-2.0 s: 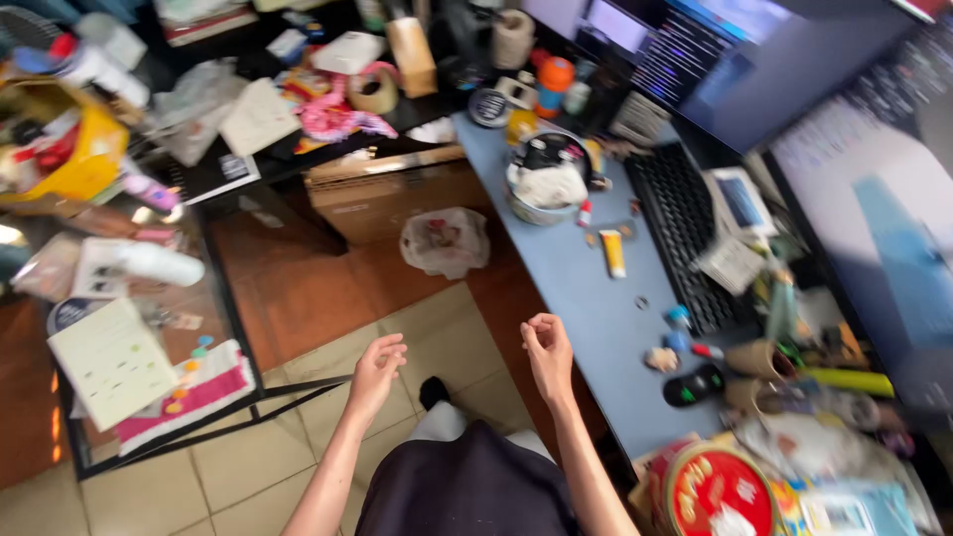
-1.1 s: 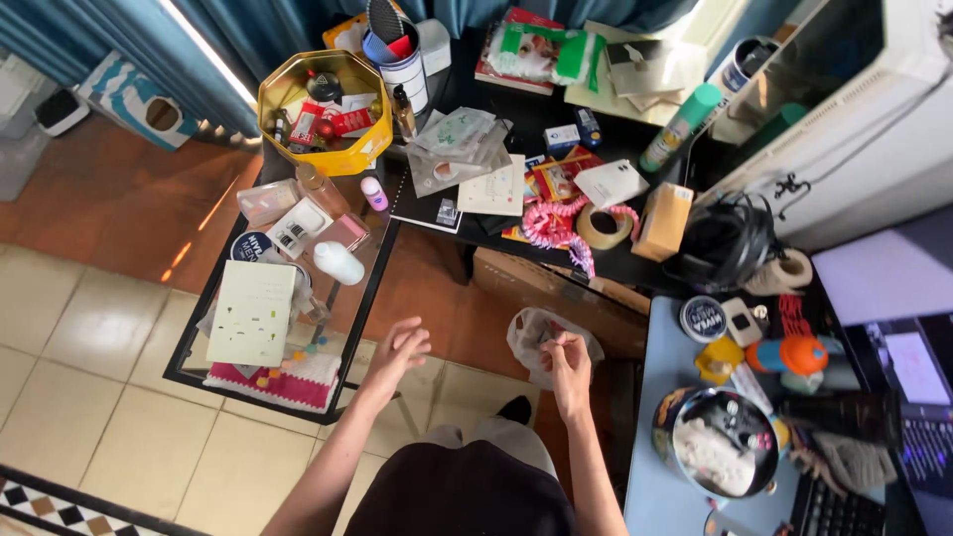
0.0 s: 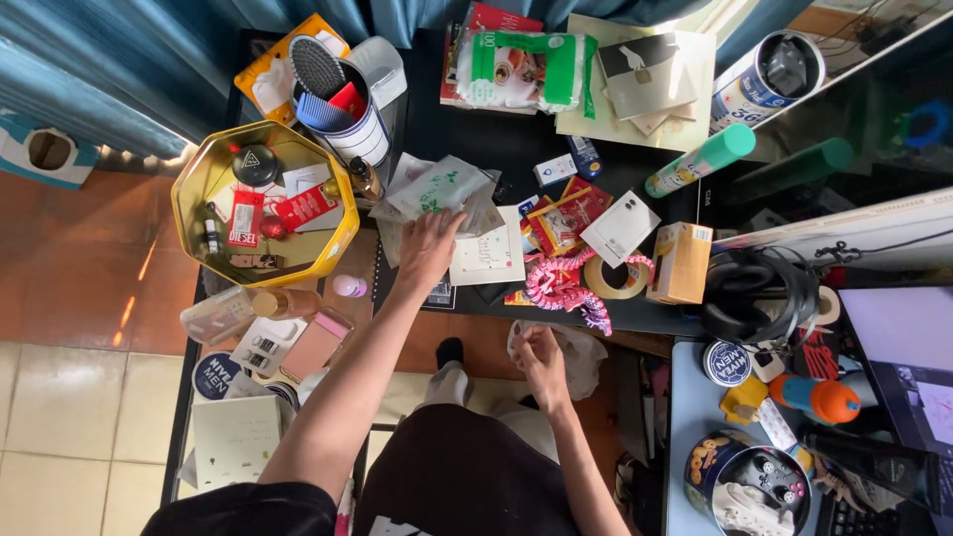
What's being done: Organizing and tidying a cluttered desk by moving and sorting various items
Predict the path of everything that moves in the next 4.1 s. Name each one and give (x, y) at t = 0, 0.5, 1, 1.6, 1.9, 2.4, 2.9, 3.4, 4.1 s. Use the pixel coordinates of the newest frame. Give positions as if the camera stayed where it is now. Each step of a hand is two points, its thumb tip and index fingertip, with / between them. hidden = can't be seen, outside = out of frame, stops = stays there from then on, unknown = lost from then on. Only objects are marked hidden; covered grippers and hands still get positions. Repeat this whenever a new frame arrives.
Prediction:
stack of clear plastic pouches: (438, 195) (428, 195) (456, 259) (467, 289) (401, 360) outside (210, 465) (235, 458) (224, 453)
left hand: (447, 235)/(463, 211) (393, 230)/(396, 209) (434, 309)/(445, 302) (381, 348)/(386, 322) (320, 432)/(281, 405) outside (156, 510)/(139, 497) (206, 485)/(129, 473) (425, 358)/(411, 336)
right hand: (518, 339)/(520, 338) (472, 275)/(474, 263) (519, 221)/(465, 228) (493, 294)/(493, 269) (440, 364)/(440, 334) outside/(231, 508) (361, 468)/(351, 457) (413, 468)/(407, 454) (531, 367)/(526, 352)

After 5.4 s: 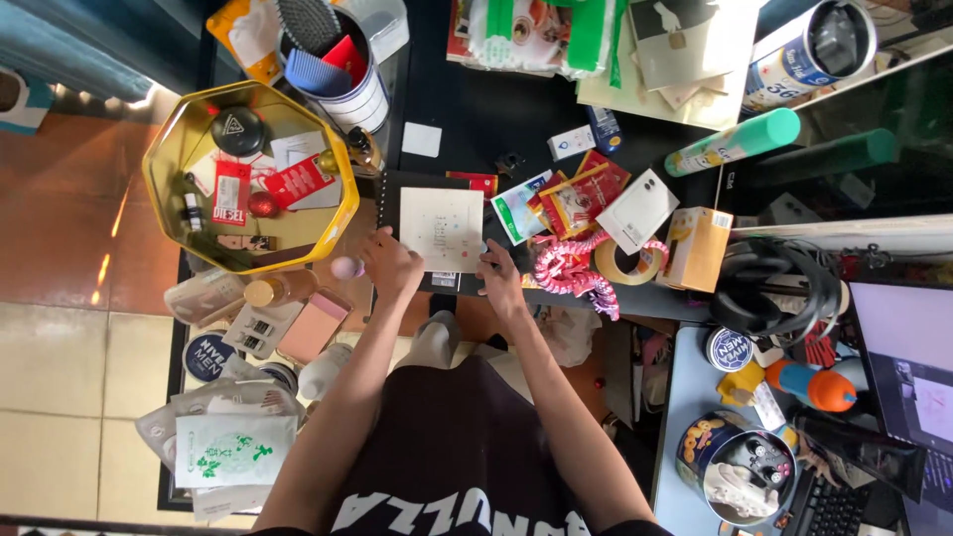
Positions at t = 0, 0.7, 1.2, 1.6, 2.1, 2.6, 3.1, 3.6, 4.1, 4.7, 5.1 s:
white square booklet: (442, 229) (433, 230) (487, 247) (590, 327) (642, 434) outside outside outside outside stops
black spiral notebook: (424, 223) (427, 226) (478, 251) (580, 324) (636, 424) outside outside outside outside stops
pink articulated dragon toy: (573, 270) (573, 270) (573, 270) (573, 270) (573, 270) (573, 270) (573, 270) (573, 270) (573, 270) (576, 280) (602, 279)
left hand: (407, 250)/(387, 231) (428, 241)/(385, 228) (482, 257)/(449, 234) (536, 269)/(535, 258) (630, 414)/(632, 375) (638, 527)/(636, 494) outside/(625, 516) outside/(620, 525) (586, 466)/(588, 439) (556, 318)/(575, 279) (601, 303)/(601, 282)
right hand: (481, 264)/(488, 242) (470, 259)/(482, 257) (511, 271)/(509, 263) (602, 358)/(598, 351) (641, 469)/(639, 459) outside outside outside outside (621, 471)/(611, 459) (618, 394)/(609, 384)

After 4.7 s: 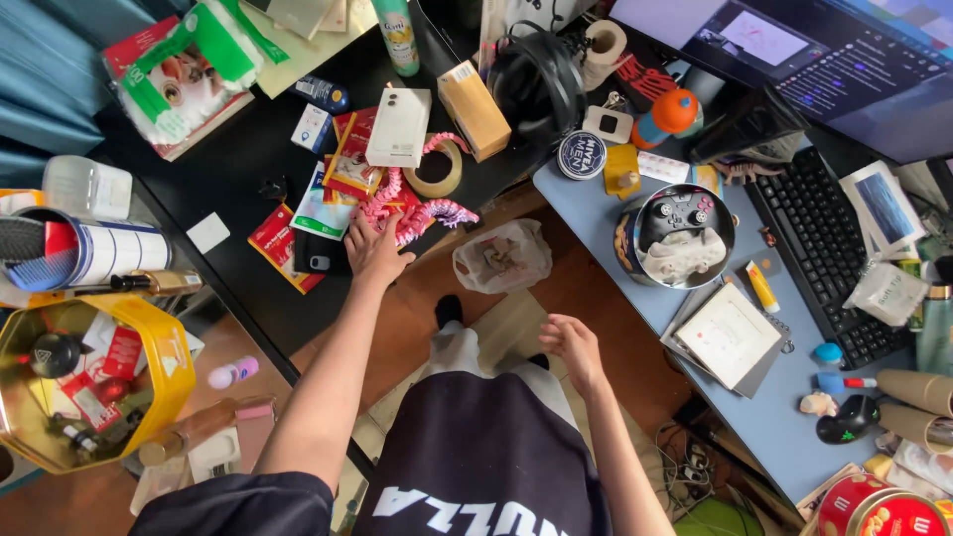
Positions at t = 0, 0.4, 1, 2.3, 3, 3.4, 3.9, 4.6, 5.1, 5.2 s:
pink articulated dragon toy: (410, 213) (401, 196) (410, 136) (719, 192) (685, 203) (693, 201) stops
white phone box: (399, 127) (399, 127) (399, 127) (399, 127) (399, 127) (399, 127) (399, 127) (372, 132) (473, 185) (490, 193)
left hand: (414, 255)/(398, 214) (405, 215)/(387, 201) (400, 167)/(375, 128) (579, 286)/(578, 262) (552, 299)/(547, 276) (486, 276)/(468, 257) (389, 163)/(370, 154) (367, 151)/(334, 153) (399, 181)/(403, 187) (414, 176)/(395, 160)
right hand: (558, 320)/(551, 318) (482, 268)/(478, 266) (404, 212)/(458, 160) (697, 213)/(719, 199) (691, 238)/(715, 211) (656, 233)/(663, 215) (586, 260)/(576, 251) (461, 203)/(461, 193) (472, 195)/(482, 187) (491, 200)/(498, 196)

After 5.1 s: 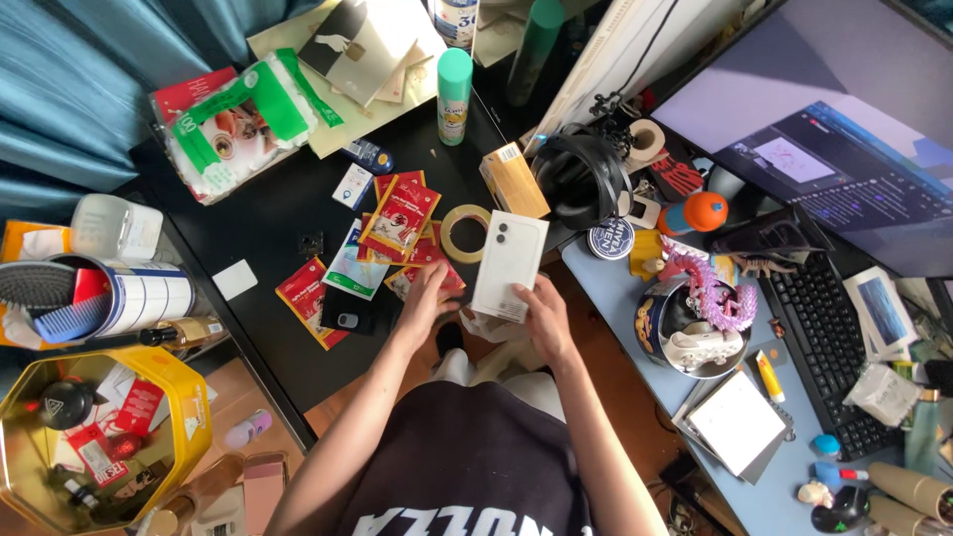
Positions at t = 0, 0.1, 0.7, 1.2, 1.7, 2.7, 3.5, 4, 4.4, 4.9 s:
white phone box: (509, 265) (524, 273) (535, 276) (575, 275) (637, 312) (738, 403) outside outside outside outside
roll of packing tape: (468, 234) (469, 233) (489, 269) (518, 279) (567, 306) (652, 372) (754, 489) (761, 505) (766, 499) (778, 465)
tan cardboard box: (514, 182) (514, 182) (514, 182) (514, 182) (514, 182) (583, 279) (847, 433) (889, 410) (819, 360) (928, 394)
left hand: (444, 263)/(441, 261) (456, 255)/(436, 234) (470, 294)/(484, 291) (517, 311)/(524, 291) (522, 223)/(494, 228) (583, 298)/(547, 287) (793, 427)/(755, 389) (820, 382)/(817, 357) (777, 316)/(788, 307) (834, 426)/(820, 410)
right hand: (513, 283)/(520, 272) (531, 289)/(534, 280) (546, 283)/(542, 281) (590, 283)/(567, 277) (651, 324)/(617, 312) (744, 419)/(701, 385) outside outside outside outside/(858, 511)

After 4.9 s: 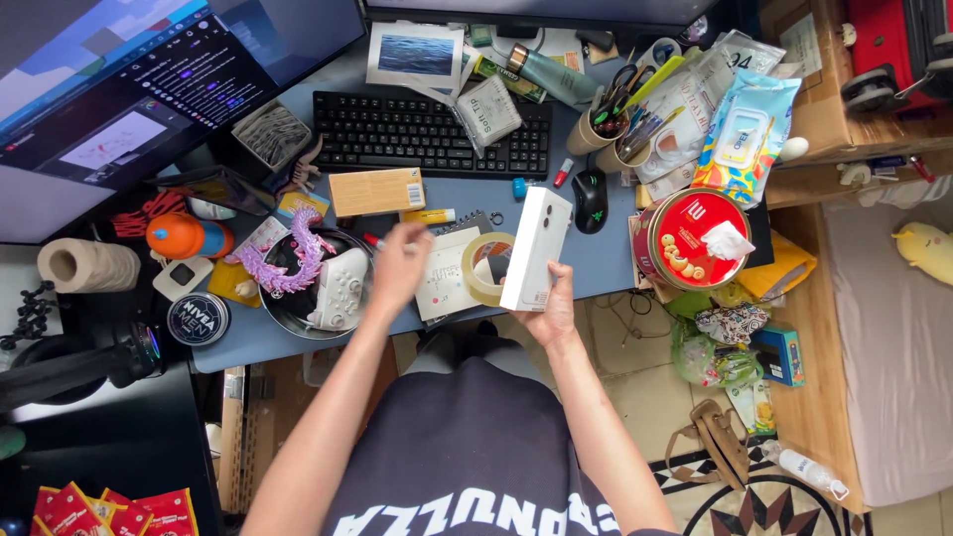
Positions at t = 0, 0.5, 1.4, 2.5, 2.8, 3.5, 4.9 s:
white phone box: (536, 249) (510, 227) (453, 164) (464, 175) stops
roll of packing tape: (488, 268) (437, 255) (399, 276) (374, 175) (440, 150) (429, 136) (438, 119)
left hand: (431, 236)/(426, 227) (423, 271)/(407, 257) (390, 296)/(374, 297) (357, 182)/(341, 186) (422, 158)/(407, 161) (416, 146)/(393, 142) outside
right hand: (551, 256)/(523, 254) (523, 234)/(506, 229) (484, 169)/(480, 148) (507, 226)/(497, 218) (509, 227)/(497, 219) (523, 217)/(510, 209) (331, 460)/(324, 453)

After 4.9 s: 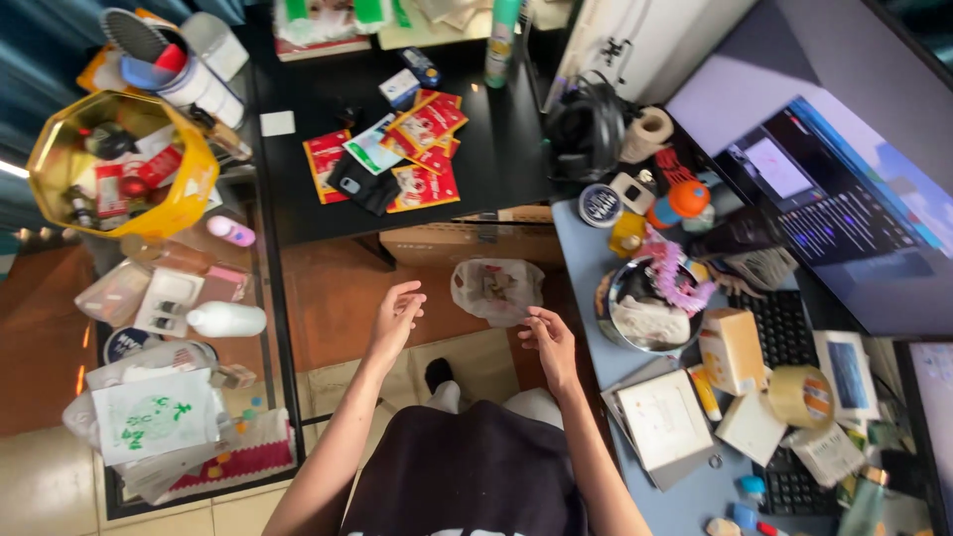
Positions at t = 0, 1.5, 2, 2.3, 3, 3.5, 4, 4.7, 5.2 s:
white and green PainAway packet: (374, 146) (383, 148) (385, 154) (389, 153) (412, 186) (409, 180) (458, 177) (617, 207) (622, 195)
red and yellow sachet: (328, 162) (328, 162) (328, 162) (328, 162) (321, 153) (310, 142) (388, 151) (444, 169) (449, 187)
left hand: (417, 300)/(417, 284) (374, 163)/(366, 145) (359, 159)/(355, 149) (366, 163)/(362, 162) (326, 155)/(315, 151) (308, 130)/(306, 132) (396, 144)/(391, 140) (448, 162)/(444, 152) (455, 177)/(447, 166)
right hand: (533, 319)/(529, 311) (429, 191)/(426, 191) (394, 161)/(395, 169) (396, 154)/(397, 156) (414, 190)/(420, 194) (407, 188)/(418, 182) (457, 168)/(461, 177) (615, 212)/(629, 217) (590, 237)/(593, 245)

